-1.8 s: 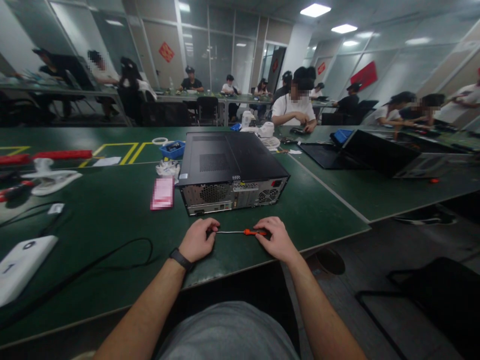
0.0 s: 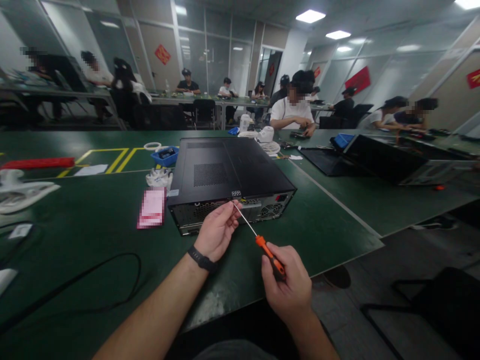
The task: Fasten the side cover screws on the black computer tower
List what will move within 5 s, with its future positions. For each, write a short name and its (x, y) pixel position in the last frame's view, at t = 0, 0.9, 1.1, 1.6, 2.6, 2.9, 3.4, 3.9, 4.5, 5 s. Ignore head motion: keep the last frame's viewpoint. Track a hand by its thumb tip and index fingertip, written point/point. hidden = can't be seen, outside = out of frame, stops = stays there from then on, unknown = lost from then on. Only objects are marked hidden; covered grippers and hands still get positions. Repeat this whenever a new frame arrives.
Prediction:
orange and black screwdriver: (257, 238) (253, 237) (251, 236) (251, 236) (249, 229) (252, 224) stops
left hand: (236, 202)/(237, 202) (233, 200)/(237, 204) (237, 209)/(237, 214) (222, 204)/(221, 187) (228, 198)/(224, 184) stops
right hand: (266, 258)/(266, 245) (259, 257)/(258, 245) (258, 255)/(257, 244) (257, 250)/(257, 243) (251, 244)/(252, 237) (258, 236)/(257, 232) (258, 240)/(257, 233) (264, 240)/(263, 234) (266, 243)/(270, 232) (262, 249)/(266, 239)

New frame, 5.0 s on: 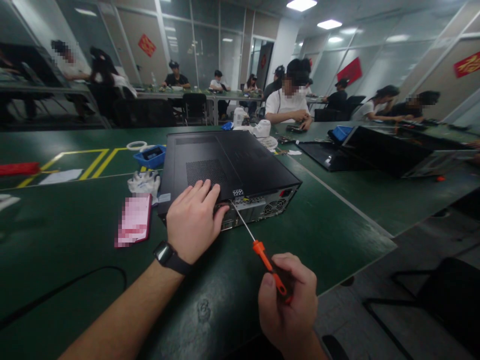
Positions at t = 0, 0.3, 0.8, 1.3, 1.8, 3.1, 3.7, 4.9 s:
left hand: (224, 205)/(220, 187) (223, 206)/(220, 187) (224, 205)/(219, 186) (224, 205)/(220, 187) (224, 206)/(220, 187) (226, 206)/(220, 186) (228, 204)/(220, 187) (270, 246)/(260, 266)
right hand: (270, 275)/(275, 263) (272, 272)/(274, 257) (271, 279)/(276, 262) (273, 272)/(273, 262) (281, 273)/(278, 261) (275, 271)/(272, 262) (274, 270)/(281, 261) (276, 284)/(271, 258)

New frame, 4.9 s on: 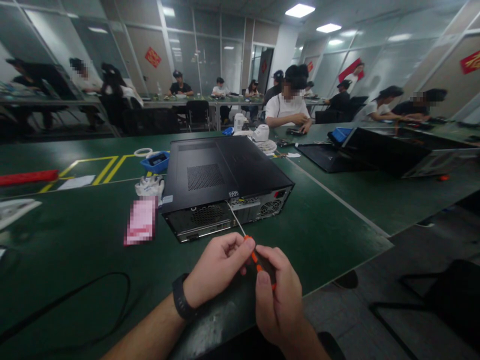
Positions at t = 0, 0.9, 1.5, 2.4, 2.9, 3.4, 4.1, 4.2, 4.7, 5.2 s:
orange and black screwdriver: (247, 240) (240, 244) (238, 245) (229, 240) stops
left hand: (258, 240)/(252, 259) (247, 239)/(253, 259) (244, 240)/(248, 262) (236, 236)/(240, 256) stops
right hand: (263, 273)/(258, 250) (248, 199)/(261, 179) (248, 198)/(262, 179) (238, 196)/(254, 179) (239, 196)/(250, 178) (223, 156)/(230, 156) (223, 167)/(228, 177) (223, 167)/(229, 176) stops

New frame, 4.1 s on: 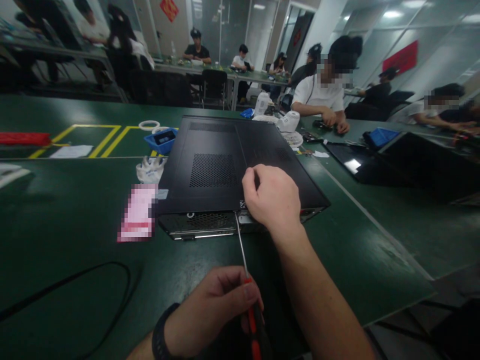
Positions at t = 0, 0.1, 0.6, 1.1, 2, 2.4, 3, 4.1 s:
orange and black screwdriver: (248, 280) (248, 280) (249, 277) (248, 277) (246, 268) (247, 272) stops
left hand: (259, 287)/(258, 307) (258, 286)/(258, 306) (260, 284)/(258, 302) (260, 283)/(258, 302) (256, 270)/(256, 289) (249, 271)/(256, 287) (251, 286)/(251, 289) (251, 307)/(257, 299)
right hand: (249, 170)/(252, 182) (250, 169)/(253, 180) (252, 168)/(256, 181) (255, 168)/(255, 180) (256, 163)/(256, 176) stops

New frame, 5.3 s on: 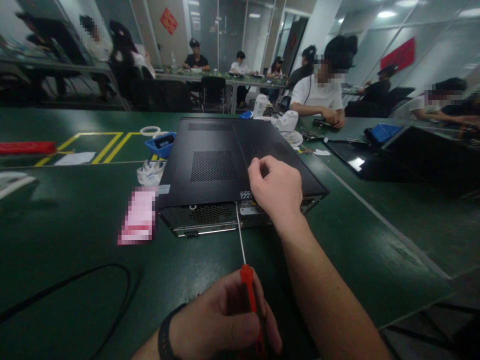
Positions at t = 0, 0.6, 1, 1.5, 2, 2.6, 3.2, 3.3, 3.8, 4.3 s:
left hand: (255, 327)/(261, 310) (256, 330)/(266, 315) (259, 331)/(278, 312) (258, 330)/(269, 314) (258, 336)/(272, 315) (260, 335)/(274, 314) (263, 338)/(272, 322) (262, 335)/(265, 319) (260, 330)/(265, 315) (260, 339)/(269, 322)
right hand: (255, 160)/(254, 170) (271, 154)/(268, 164) (268, 158)/(267, 167) stops

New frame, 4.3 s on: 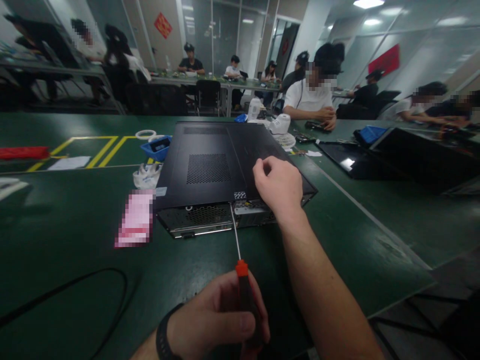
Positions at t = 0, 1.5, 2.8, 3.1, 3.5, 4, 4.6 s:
left hand: (252, 325)/(261, 311) (251, 318)/(267, 306) (250, 321)/(256, 306) (249, 318)/(263, 307) (245, 313)/(253, 299) (247, 325)/(253, 305) (246, 318)/(255, 302)

